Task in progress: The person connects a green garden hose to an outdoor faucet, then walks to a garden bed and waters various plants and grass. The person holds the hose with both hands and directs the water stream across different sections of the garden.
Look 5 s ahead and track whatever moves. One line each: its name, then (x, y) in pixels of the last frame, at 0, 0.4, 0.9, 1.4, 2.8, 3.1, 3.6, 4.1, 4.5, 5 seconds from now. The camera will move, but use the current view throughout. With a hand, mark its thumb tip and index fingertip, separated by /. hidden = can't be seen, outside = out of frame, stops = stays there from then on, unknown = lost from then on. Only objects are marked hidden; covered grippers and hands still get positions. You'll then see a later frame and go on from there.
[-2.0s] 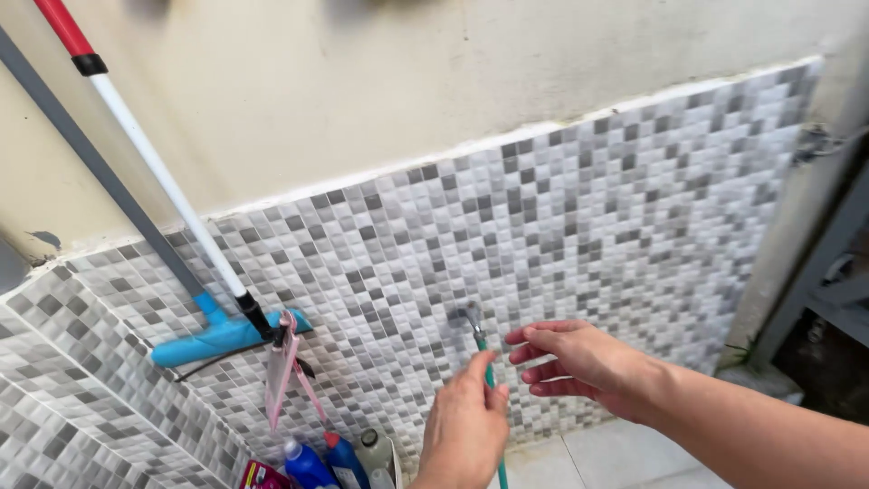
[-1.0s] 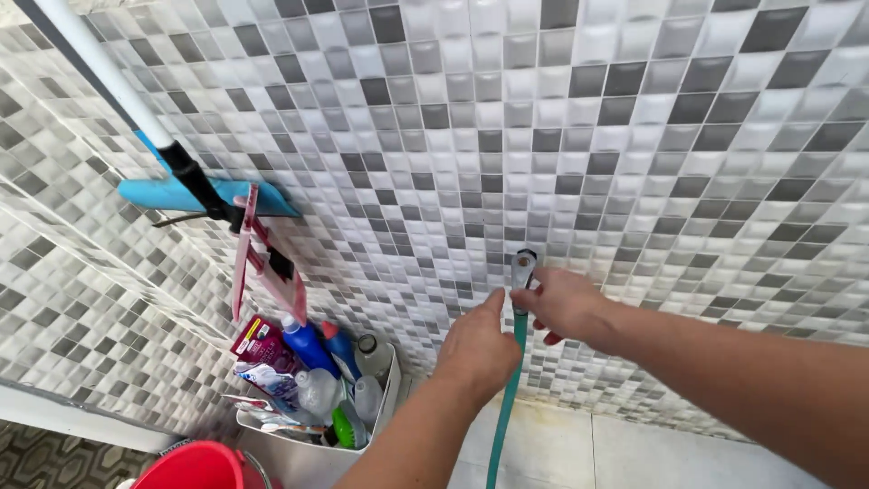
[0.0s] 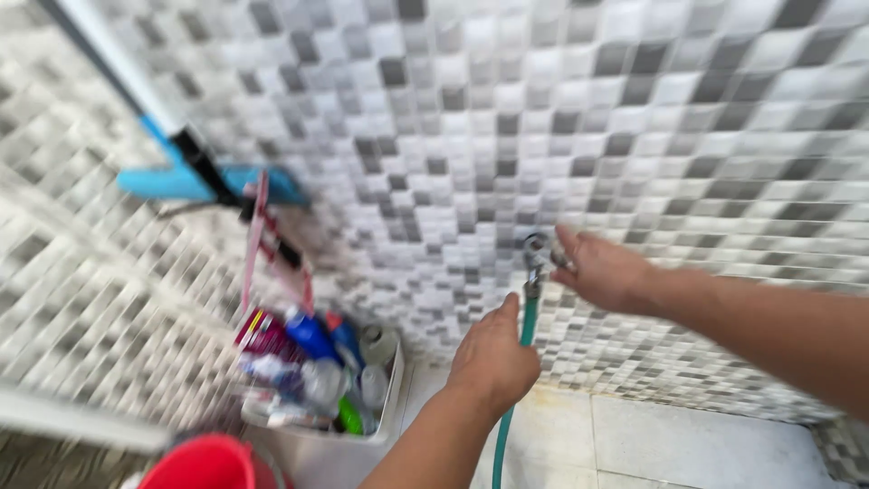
metal faucet handle: (549, 251) (568, 287) hidden hidden hidden hidden hidden hidden hidden hidden
left hand: (519, 352)/(511, 297) (717, 394)/(750, 350) unknown
right hand: (550, 273)/(559, 226) (804, 440)/(762, 389) unknown

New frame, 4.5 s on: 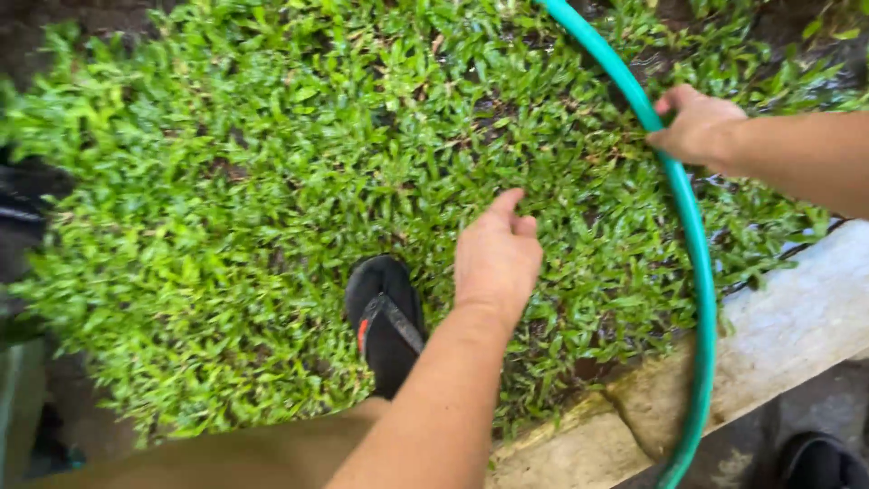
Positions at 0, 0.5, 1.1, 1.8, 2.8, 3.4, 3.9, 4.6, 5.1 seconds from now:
green garden hose: (693, 224) (672, 262) outside hidden hidden hidden hidden hidden hidden
left hand: (524, 222)/(521, 193) (571, 252)/(554, 207) unknown
right hand: (647, 136)/(658, 116) (602, 185)/(627, 163) outside unknown

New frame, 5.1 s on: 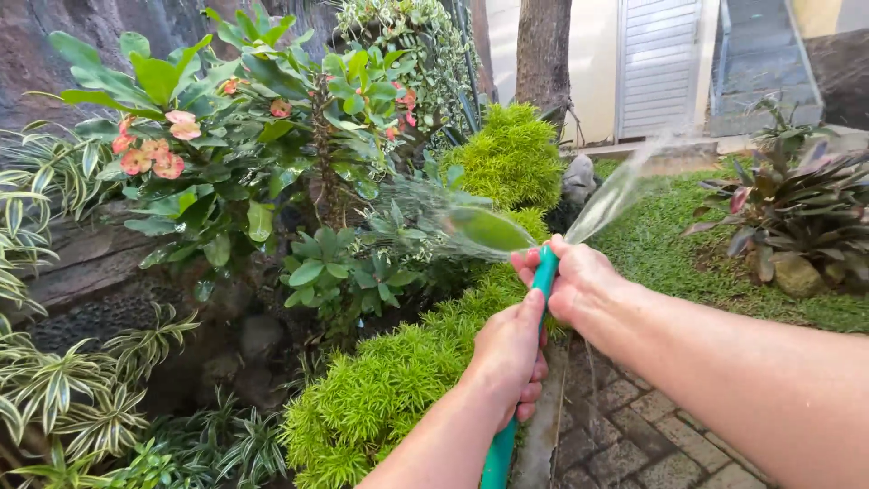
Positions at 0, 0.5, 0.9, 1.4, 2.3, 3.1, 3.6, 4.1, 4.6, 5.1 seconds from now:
green garden hose: (523, 364) (527, 361) (554, 373) (520, 397) (497, 366) (457, 367) (458, 366) (457, 351) (460, 361) (442, 364)
left hand: (536, 290)/(541, 339) (539, 275)/(546, 321) (566, 285)/(578, 326) (532, 295)/(544, 330) (520, 259)/(536, 284) (479, 249)/(492, 283) (477, 238)/(496, 260) (477, 243)/(494, 267) (483, 242)/(501, 274) (449, 235)/(470, 254)
right hand: (554, 238)/(549, 246) (557, 227)/(552, 235) (571, 235)/(566, 241) (514, 238)/(526, 243) (550, 203)/(536, 222) (502, 207)/(484, 213) (495, 194)/(476, 201) (502, 190)/(485, 196) (501, 193)/(483, 195) (456, 185)/(441, 187)

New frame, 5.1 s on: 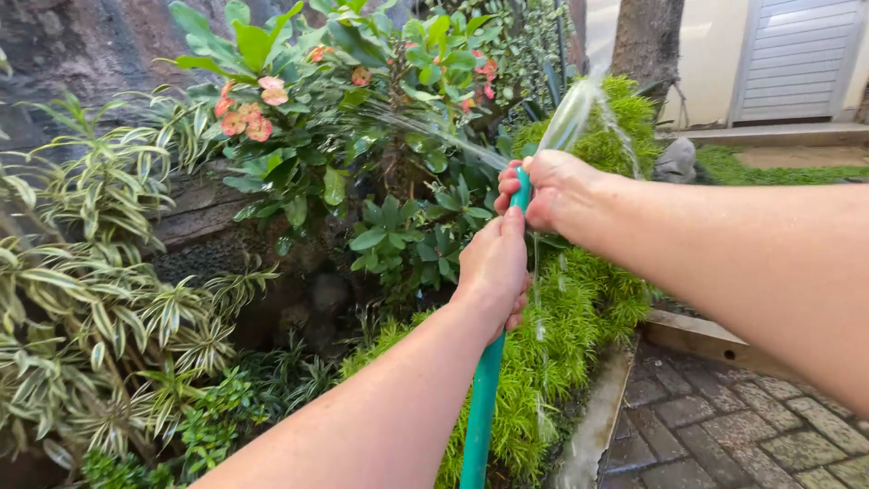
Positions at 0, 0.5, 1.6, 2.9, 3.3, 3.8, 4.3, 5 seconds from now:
green garden hose: (492, 346) (466, 342) (390, 302) (402, 413) (436, 384) (503, 405) (444, 475) (512, 435)
left hand: (513, 216)/(533, 238) (468, 204)/(492, 226) (368, 162)/(396, 192) (394, 290)/(412, 320) (441, 265)/(455, 293) (509, 301)/(522, 315) (432, 364)/(447, 378) (518, 326)/(530, 341)
right hand: (529, 162)/(513, 164) (483, 152)/(463, 157) (378, 93)/(358, 103) (413, 221)/(395, 231) (457, 209)/(441, 214) (513, 264)/(498, 265) (421, 335)/(411, 339) (506, 295)/(496, 298)

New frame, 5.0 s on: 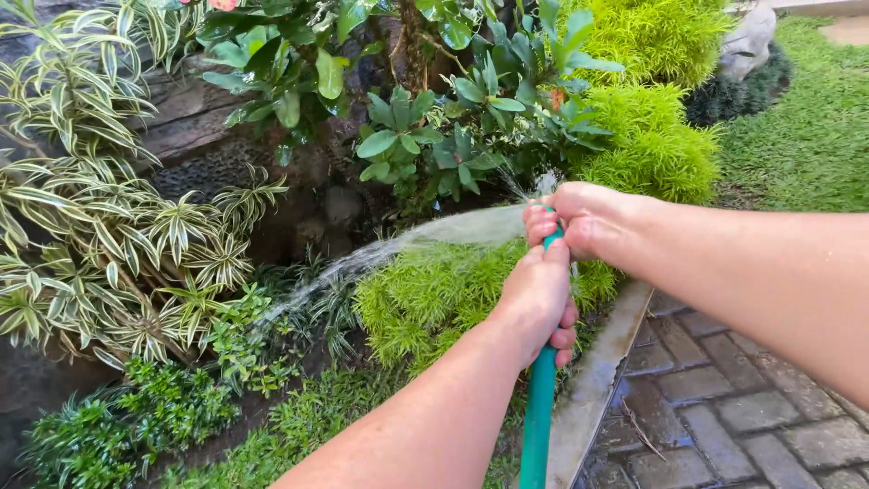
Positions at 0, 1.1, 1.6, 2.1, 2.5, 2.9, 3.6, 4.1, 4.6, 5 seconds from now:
green garden hose: (545, 360) (446, 360) (447, 356) (508, 340) (660, 385) outside outside hidden outside outside
left hand: (561, 243)/(573, 260) (439, 243)/(461, 280) (451, 233)/(469, 273) (543, 218)/(550, 263) (754, 246)/(756, 311) outside unknown
right hand: (540, 204)/(528, 208) (463, 192)/(447, 194) (483, 189)/(462, 189) (575, 176)/(554, 176) (774, 184)/(741, 187) outside outside outside outside outside

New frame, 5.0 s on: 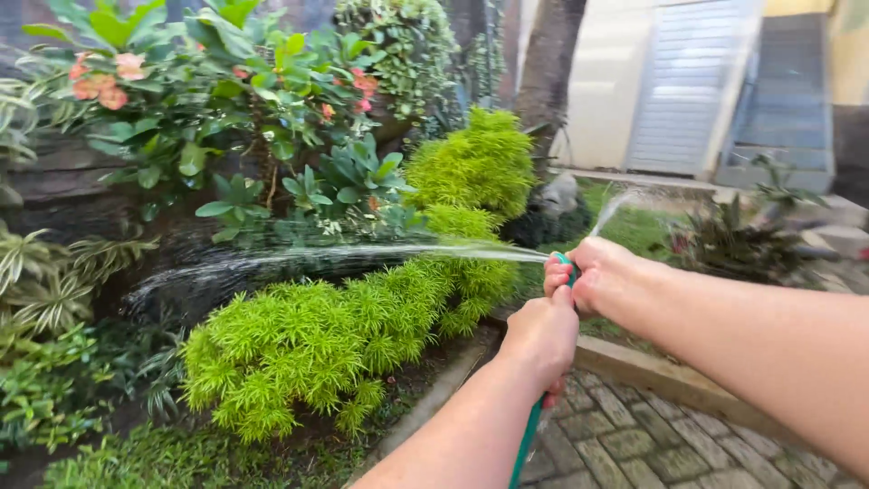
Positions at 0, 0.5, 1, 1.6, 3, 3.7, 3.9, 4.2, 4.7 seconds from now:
green garden hose: (540, 394) (579, 361) (537, 322) (462, 279) (395, 286) (382, 263) (372, 238) (363, 221) (357, 274)
left hand: (560, 288)/(564, 330) (618, 258)/(608, 297) (571, 219)/(581, 251) (491, 175)/(503, 203) (410, 210)/(419, 234) (400, 174)/(410, 203) (395, 142)/(404, 173) (382, 118)/(391, 150) (376, 185)/(384, 215)
right hand: (567, 261)/(551, 260) (590, 245)/(580, 241) (538, 207)/(531, 209) (475, 160)/(465, 163) (395, 212)/(394, 202) (389, 165)/(385, 164) (386, 135)/(385, 133) (377, 111)/(368, 110) (372, 186)/(374, 186)

